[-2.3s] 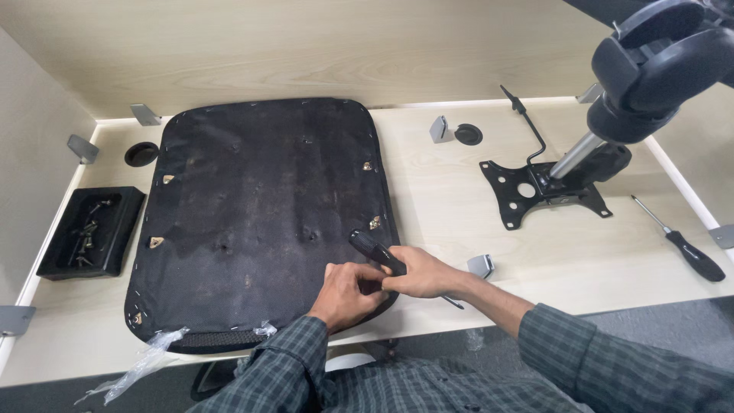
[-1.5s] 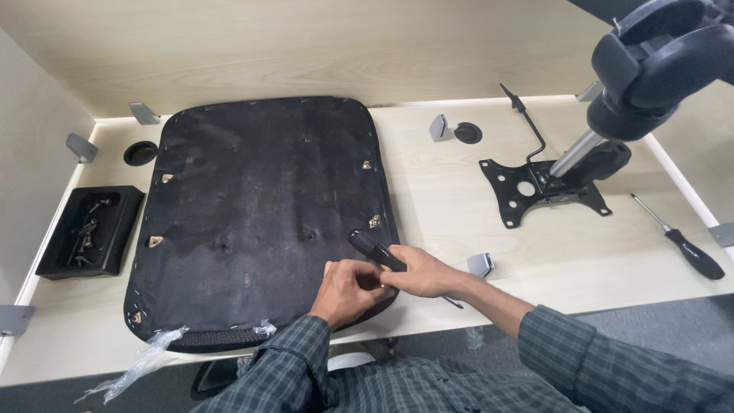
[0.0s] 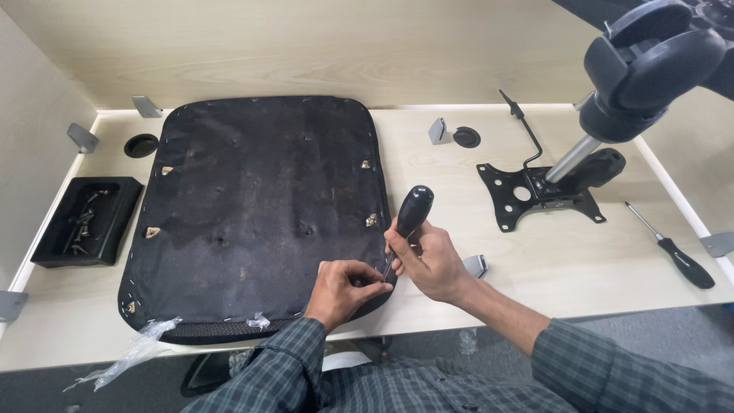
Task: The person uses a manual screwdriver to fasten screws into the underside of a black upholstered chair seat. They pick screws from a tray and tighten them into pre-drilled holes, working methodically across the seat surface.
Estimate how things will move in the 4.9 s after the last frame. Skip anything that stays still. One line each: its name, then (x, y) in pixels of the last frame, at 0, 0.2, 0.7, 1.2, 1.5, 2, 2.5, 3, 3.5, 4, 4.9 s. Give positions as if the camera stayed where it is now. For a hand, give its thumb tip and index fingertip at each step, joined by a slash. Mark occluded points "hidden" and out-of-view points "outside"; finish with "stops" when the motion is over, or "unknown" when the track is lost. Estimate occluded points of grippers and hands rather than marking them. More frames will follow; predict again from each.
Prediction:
black-handled screwdriver: (404, 228) (398, 236) (392, 242) (393, 237) (387, 256) (401, 239) (391, 240) (382, 246) (392, 241) (387, 249) (382, 249)
left hand: (387, 287)/(379, 281) (387, 287)/(378, 281) (387, 287)/(378, 282) (387, 287)/(377, 280) (387, 285)/(373, 283) (388, 286)/(379, 278) (385, 287)/(377, 278) (378, 289)/(374, 284) (384, 286)/(371, 281) (380, 287)/(375, 280) (371, 292)/(374, 275)
right hand: (389, 236)/(389, 243) (379, 249)/(384, 251) (380, 257)/(384, 241) (384, 253)/(381, 234) (368, 268)/(372, 249) (392, 252)/(380, 233) (381, 258)/(378, 240) (370, 262)/(374, 249) (386, 247)/(386, 253) (378, 252)/(381, 266) (369, 255)/(373, 263)

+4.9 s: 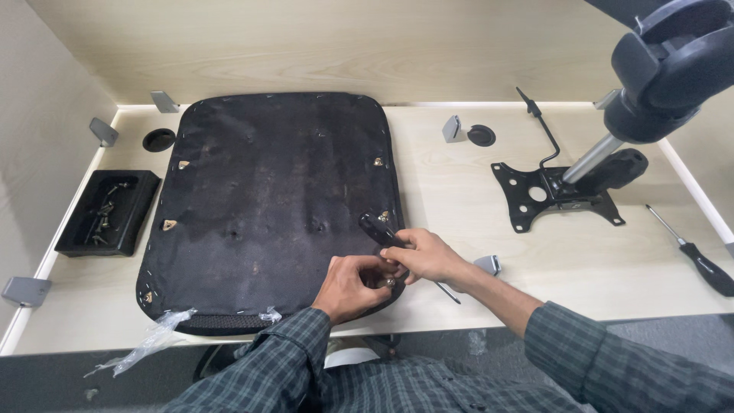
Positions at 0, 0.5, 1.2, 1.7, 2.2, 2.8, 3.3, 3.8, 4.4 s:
black-handled screwdriver: (399, 247) (399, 229) (387, 247) (391, 246) (391, 248) (397, 247) (385, 246) (384, 249) (396, 219)
right hand: (386, 252)/(390, 260) (383, 233)/(386, 239) (372, 251)/(385, 265) (376, 252)/(379, 267) (380, 259)/(386, 268) (385, 264)/(394, 263) (373, 256)/(376, 265) (371, 256)/(376, 268) (380, 216)/(382, 230)

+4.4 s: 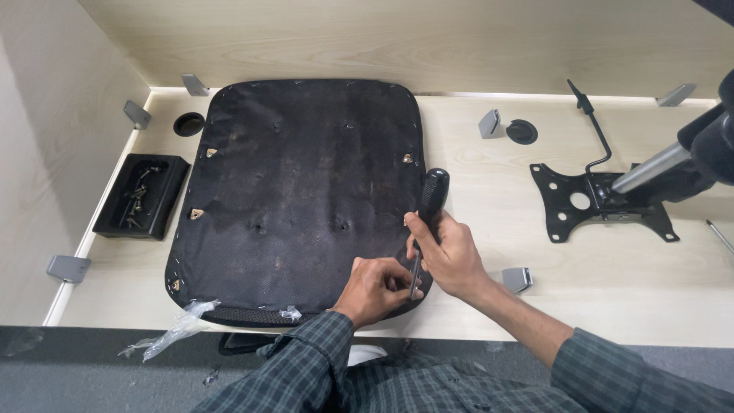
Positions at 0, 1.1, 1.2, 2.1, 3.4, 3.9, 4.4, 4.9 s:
black-handled screwdriver: (427, 223) (424, 241) (425, 244) (418, 252) (427, 253) (427, 250) (414, 251) (420, 252)
right hand: (409, 219)/(410, 232) (408, 256)/(409, 257) (414, 259)/(406, 250) (409, 271)/(405, 260) (414, 267)/(406, 262) (417, 266)/(408, 261) (408, 269)/(398, 258) (407, 270)/(401, 257)

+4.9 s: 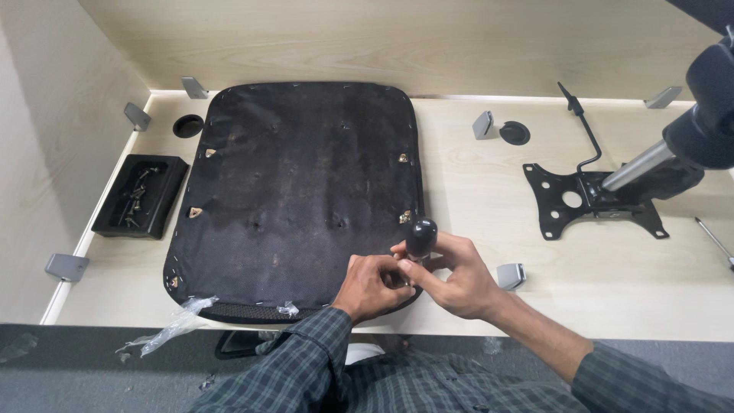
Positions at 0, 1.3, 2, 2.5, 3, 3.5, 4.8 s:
black-handled screwdriver: (417, 249) (421, 249) (421, 258) (421, 258) (420, 260) (420, 261) (443, 232)
right hand: (405, 266)/(399, 254) (401, 256)/(402, 268) (409, 276)/(416, 269) (411, 278)/(415, 271) (412, 279)/(412, 270) (410, 279)/(415, 272) (422, 231)/(422, 250)

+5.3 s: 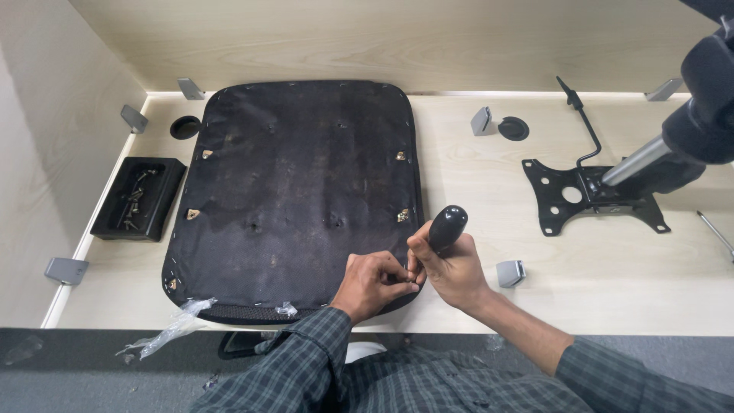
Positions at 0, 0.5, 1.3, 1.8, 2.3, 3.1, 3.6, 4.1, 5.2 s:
black-handled screwdriver: (436, 242) (421, 242) (410, 239) (409, 245) (426, 220) (420, 260) stops
left hand: (417, 289)/(406, 283) (416, 289)/(404, 285) (413, 289)/(401, 279) (412, 287)/(394, 281) (410, 289)/(404, 277) (406, 282)/(394, 277) (406, 279)/(392, 280) (406, 287)/(399, 281) (398, 285)/(400, 277)
right hand: (416, 246)/(410, 252) (395, 248)/(399, 261) (394, 258)/(399, 243) (388, 261)/(393, 244) (409, 234)/(416, 228) (409, 276)/(415, 274) (412, 293)/(420, 277) (418, 291)/(417, 278) (416, 284)/(412, 272)

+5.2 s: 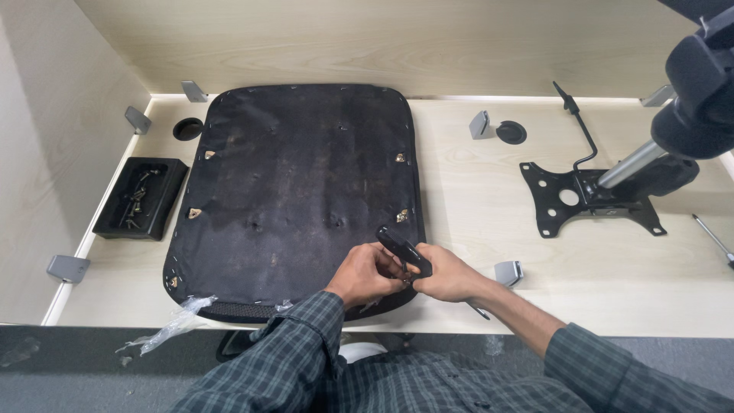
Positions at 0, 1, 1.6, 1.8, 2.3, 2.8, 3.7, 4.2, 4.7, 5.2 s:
black-handled screwdriver: (421, 263) (423, 266) (423, 265) (423, 265) (424, 266) (422, 266) (423, 260) (429, 221) (412, 230) (416, 240)
left hand: (402, 285)/(403, 278) (405, 290)/(401, 286) (403, 276)/(409, 272) (405, 291)/(402, 284) (404, 277)/(408, 276) (414, 286)/(401, 287) (405, 276)/(403, 276) (416, 292)/(414, 279) (417, 285)/(412, 279) (414, 285)/(409, 277)
right hand: (419, 285)/(415, 273) (423, 294)/(426, 279) (423, 291)/(420, 275) (422, 292)/(419, 277) (425, 293)/(423, 278) (423, 294)/(423, 279) (415, 288)/(425, 278) (418, 227)/(415, 218) (408, 251)/(409, 237) (413, 261)/(404, 242)

